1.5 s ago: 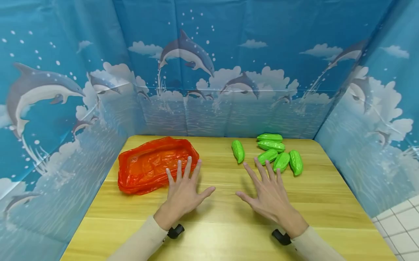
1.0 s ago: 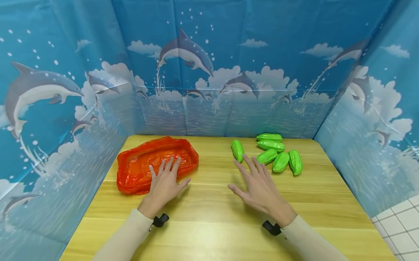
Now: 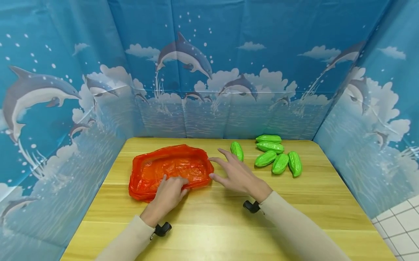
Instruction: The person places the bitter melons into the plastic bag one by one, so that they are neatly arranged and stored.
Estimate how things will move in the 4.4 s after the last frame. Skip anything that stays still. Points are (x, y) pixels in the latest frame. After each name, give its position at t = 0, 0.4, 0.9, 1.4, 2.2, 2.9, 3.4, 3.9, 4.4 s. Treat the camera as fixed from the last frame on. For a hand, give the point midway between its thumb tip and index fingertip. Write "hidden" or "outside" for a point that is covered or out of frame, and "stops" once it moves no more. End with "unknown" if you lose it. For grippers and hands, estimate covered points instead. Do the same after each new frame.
red plastic bag: (171, 172) (181, 175) (191, 179) (200, 180) (213, 186) (216, 187) stops
left hand: (195, 187) (205, 193) (215, 197) (191, 175) (183, 179) (185, 180) (187, 181) stops
right hand: (215, 167) (217, 167) (230, 167) (237, 169) (248, 176) (251, 150) (244, 143) (242, 145) (240, 146)

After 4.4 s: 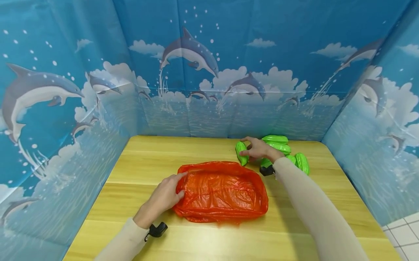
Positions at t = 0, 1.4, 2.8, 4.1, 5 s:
green bitter melon: (242, 153) (244, 147) (231, 157) (206, 181) (197, 186)
right hand: (246, 147) (250, 140) (235, 149) (209, 173) (204, 178)

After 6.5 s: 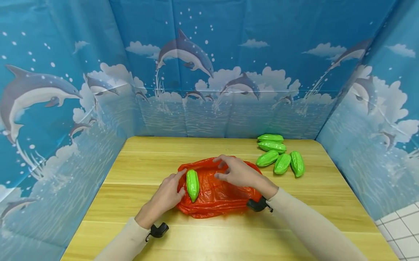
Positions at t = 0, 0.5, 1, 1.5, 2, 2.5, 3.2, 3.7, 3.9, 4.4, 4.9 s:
right hand: (220, 169) (233, 163) (249, 158) (268, 154) (286, 153) (298, 153) (303, 155) stops

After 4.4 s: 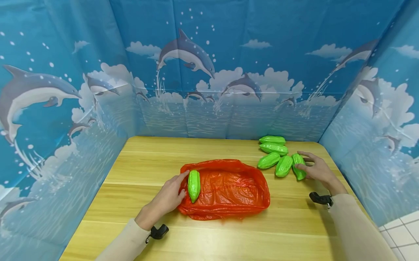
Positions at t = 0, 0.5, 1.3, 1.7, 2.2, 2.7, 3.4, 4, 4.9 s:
green bitter melon: (299, 167) (300, 167) (300, 165) (297, 165) (291, 166) (285, 168) (279, 168) (270, 171) (249, 173)
right hand: (304, 158) (306, 158) (308, 156) (305, 156) (300, 157) (294, 158) (286, 158) (276, 160) (255, 160)

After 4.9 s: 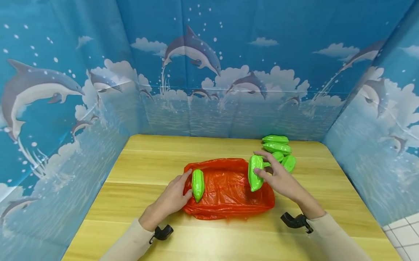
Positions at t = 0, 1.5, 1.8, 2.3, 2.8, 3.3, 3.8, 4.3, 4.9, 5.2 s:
green bitter melon: (256, 173) (221, 179) (218, 179) (215, 181) (213, 182) (211, 185) stops
right hand: (260, 160) (225, 167) (222, 168) (219, 169) (216, 170) (219, 172) (234, 163) (269, 149) (293, 155) (295, 156)

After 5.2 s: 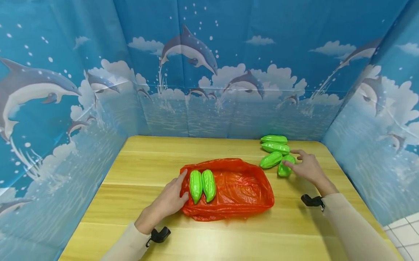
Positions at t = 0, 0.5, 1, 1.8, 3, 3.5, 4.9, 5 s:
green bitter melon: (286, 166) (286, 166) (286, 166) (288, 168) (289, 164) (289, 164) (273, 162) (272, 162)
right hand: (294, 155) (294, 157) (293, 158) (295, 160) (296, 155) (297, 154) (281, 153) (280, 153)

